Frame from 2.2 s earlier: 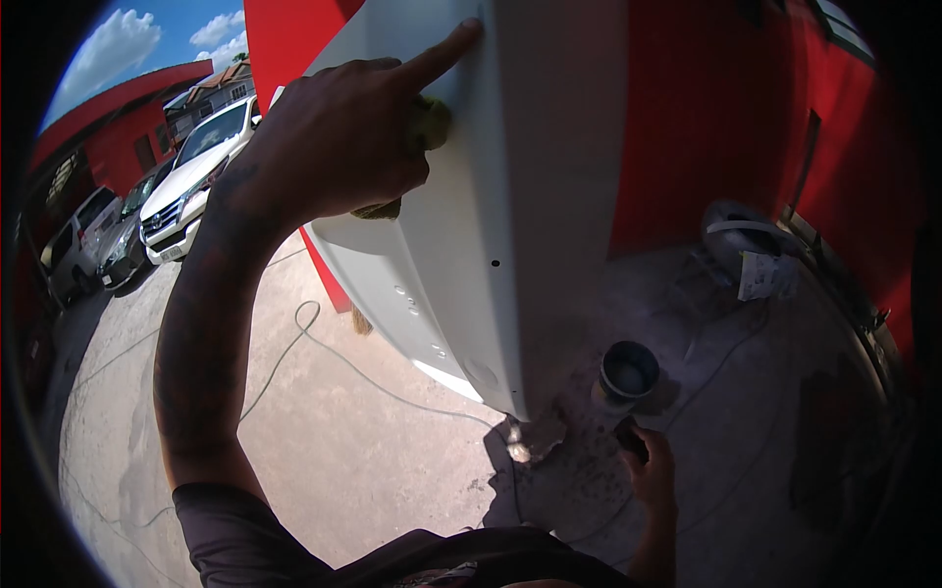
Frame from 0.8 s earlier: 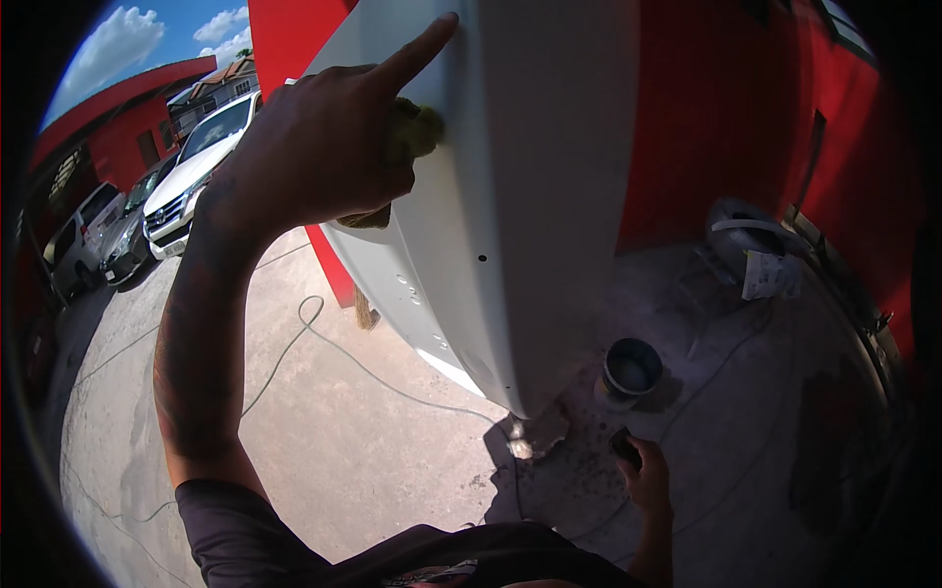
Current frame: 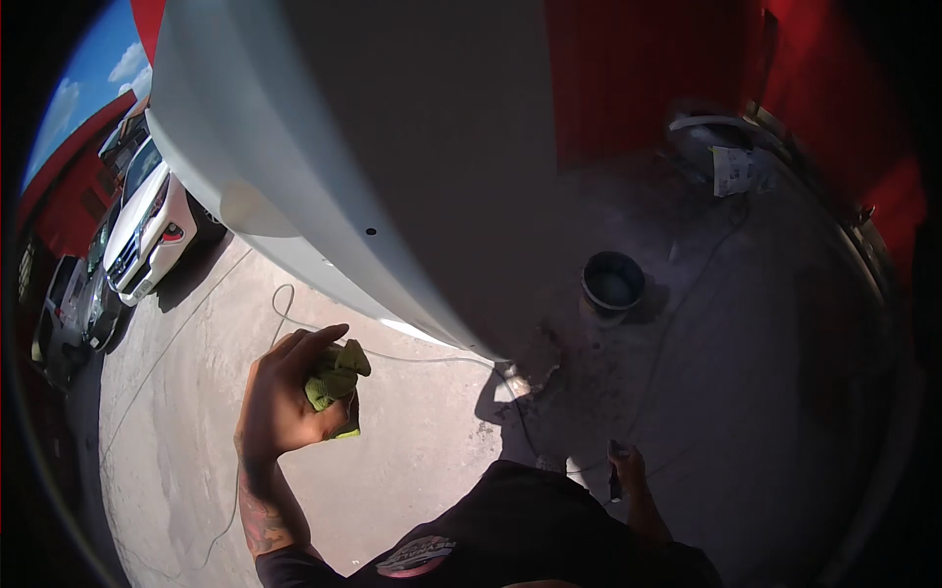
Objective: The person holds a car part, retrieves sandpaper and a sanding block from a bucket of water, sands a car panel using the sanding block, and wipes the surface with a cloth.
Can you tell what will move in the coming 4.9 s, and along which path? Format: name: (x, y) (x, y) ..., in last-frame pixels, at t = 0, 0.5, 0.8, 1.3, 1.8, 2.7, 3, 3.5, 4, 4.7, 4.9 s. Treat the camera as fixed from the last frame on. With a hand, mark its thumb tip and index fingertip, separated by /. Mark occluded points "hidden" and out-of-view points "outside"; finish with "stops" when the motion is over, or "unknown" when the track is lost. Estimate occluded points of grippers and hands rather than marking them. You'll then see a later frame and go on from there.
green microfiber cloth: (337, 378) (488, 449) (555, 415) (692, 346) (700, 247) (660, 181) (661, 179) (664, 182) (665, 176) (661, 191) (669, 212)
black sanding block: (615, 473) (642, 369) hidden hidden hidden hidden hidden hidden hidden hidden hidden
left hand: (343, 402)/(338, 330) (496, 447)/(494, 425) (560, 395)/(558, 388) (677, 352)/(689, 312) (692, 237)/(714, 228) (652, 183)/(652, 173) (664, 185)/(661, 166) (670, 185)/(657, 182) (673, 177)/(662, 173) (670, 191)/(655, 190) (673, 205)/(661, 213)
right hand: (610, 454)/(621, 447) (655, 357)/(640, 365) (589, 385)/(594, 365) (691, 348)/(682, 335) (692, 245)/(680, 246) (659, 188)/(656, 181) (665, 191)/(655, 181) (671, 191)/(658, 177) (669, 182)/(660, 168) (664, 189)/(655, 184) (672, 214)/(656, 200)

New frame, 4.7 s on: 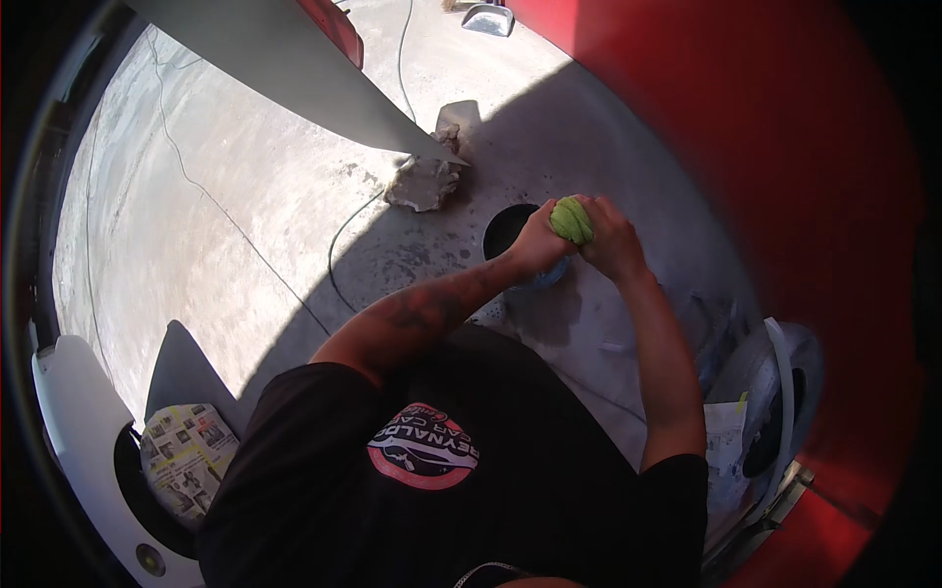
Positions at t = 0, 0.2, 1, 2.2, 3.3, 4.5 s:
green microfiber cloth: (571, 220) (521, 235) (344, 250) (403, 137) hidden hidden
left hand: (579, 243)/(576, 211) (515, 227)/(516, 220) (314, 235)/(326, 261) (386, 138)/(391, 126) unknown
right hand: (583, 231)/(575, 200) (532, 252)/(539, 205) (372, 249)/(381, 244) (421, 116)/(408, 84) (405, 117)/(401, 82) unknown

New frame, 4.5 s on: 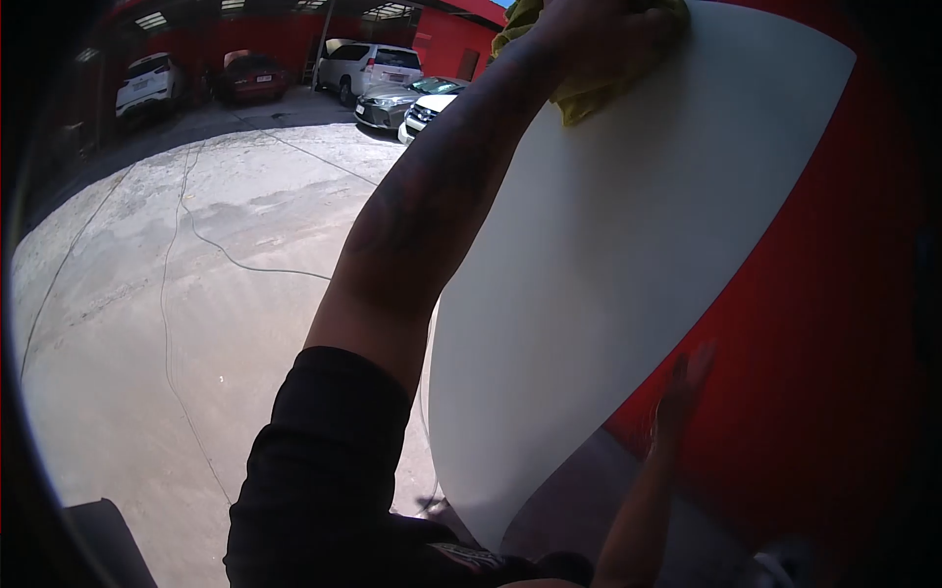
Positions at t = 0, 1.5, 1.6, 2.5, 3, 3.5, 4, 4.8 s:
green microfiber cloth: (592, 66) hidden (516, 120) (376, 397) (370, 529) (354, 575) (305, 531) outside

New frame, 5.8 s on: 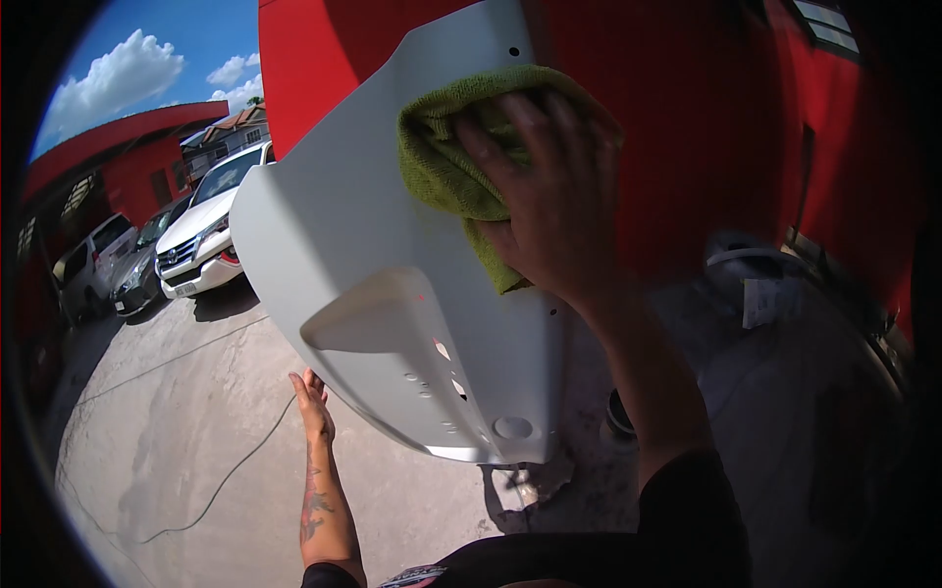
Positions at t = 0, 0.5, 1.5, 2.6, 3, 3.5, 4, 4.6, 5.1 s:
green microfiber cloth: (468, 151) (522, 74) (545, 363) (551, 488) (583, 394) (542, 65) hidden hidden hidden
left hand: (289, 377)/(313, 362) (291, 372)/(314, 356) (296, 366)/(317, 355) (295, 365)/(312, 357) (294, 366)/(311, 362) (294, 368)/(309, 364) (304, 430)/(312, 430) outside outside
right hand: (479, 207)/(463, 135) (485, 3)/outside (527, 379)/(534, 363) (576, 469)/(563, 467) (586, 403)/(579, 384) (542, 79)/(557, 19) (613, 108)/(626, 98) (583, 391)/(586, 375) (567, 548)/(564, 539)

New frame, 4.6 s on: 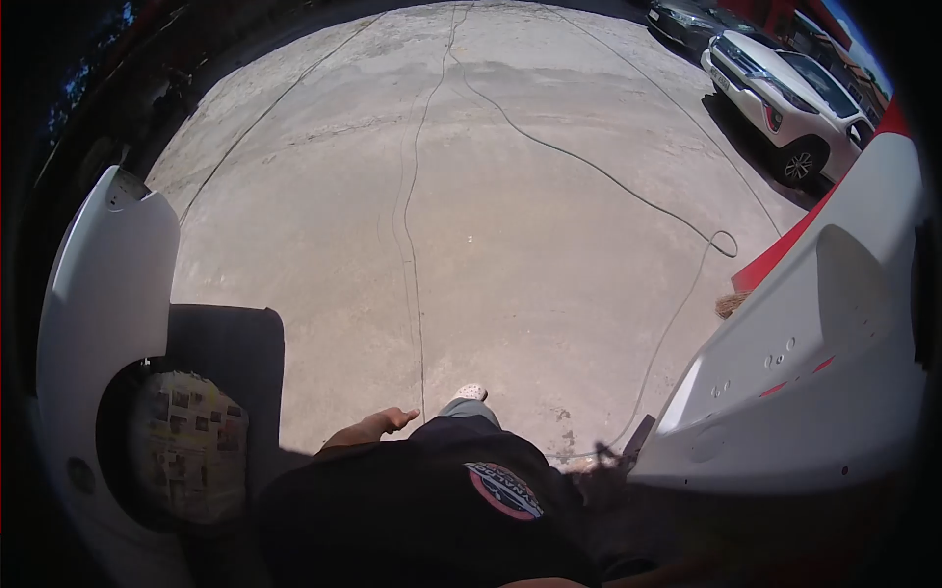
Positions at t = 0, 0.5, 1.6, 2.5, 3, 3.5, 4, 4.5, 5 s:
green microfiber cloth: hidden hidden (366, 457) (372, 507) (324, 479) (362, 461) (382, 489) (420, 508) (441, 527)
left hand: (421, 411)/(402, 427) (447, 380)/(446, 367) (330, 473)/(343, 449) (345, 487)/(348, 480) (327, 468)/(338, 470) (296, 431)/(312, 432) (352, 489)/(366, 488) (356, 514)/(371, 512) (336, 507)/(360, 504)
right hand: (729, 542)/(740, 546) (545, 501)/(555, 498) (396, 484)/(406, 485) (419, 531)/(422, 538) (389, 503)/(412, 497) (354, 492)/(373, 470) (394, 502)/(391, 487) (425, 514)/(427, 496) (417, 523)/(436, 526)

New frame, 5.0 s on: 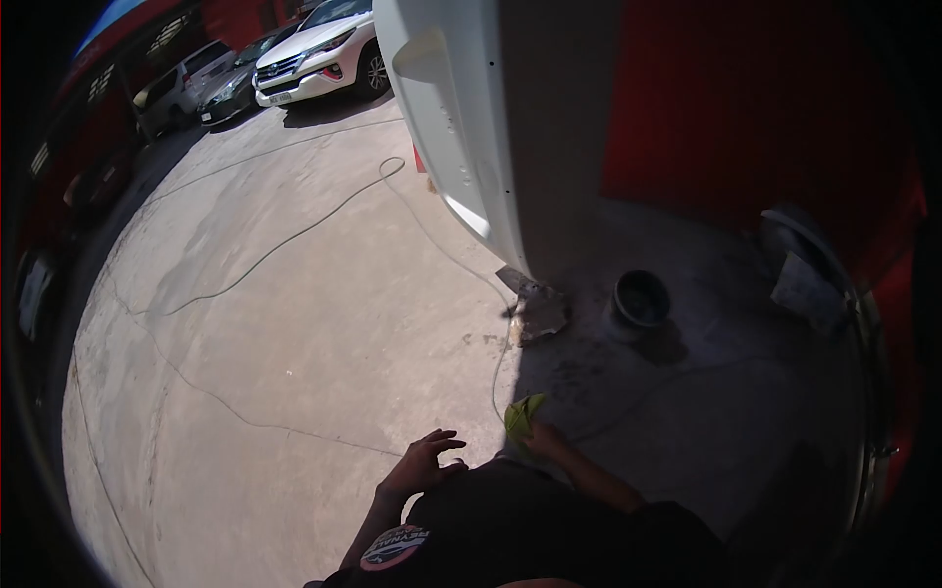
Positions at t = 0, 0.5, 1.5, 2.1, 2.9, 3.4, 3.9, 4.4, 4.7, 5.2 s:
green microfiber cloth: (523, 417) (575, 475) (564, 487) (542, 460) (548, 421) (536, 423) (526, 417) stops
left hand: (464, 467)/(464, 446) (458, 469)/(461, 445) (452, 445)/(457, 427) (423, 408)/(423, 379) (440, 48)/(446, 18) (460, 3)/outside outside outside stops
right hand: (516, 438)/(523, 424) (562, 482)/(566, 472) (551, 490)/(566, 482) (555, 463)/(558, 462) (554, 423)/(555, 422) (540, 420)/(542, 418) (527, 421)/(530, 421) (526, 419)/(526, 424) (526, 422)/(527, 428) (527, 425)/(529, 431)

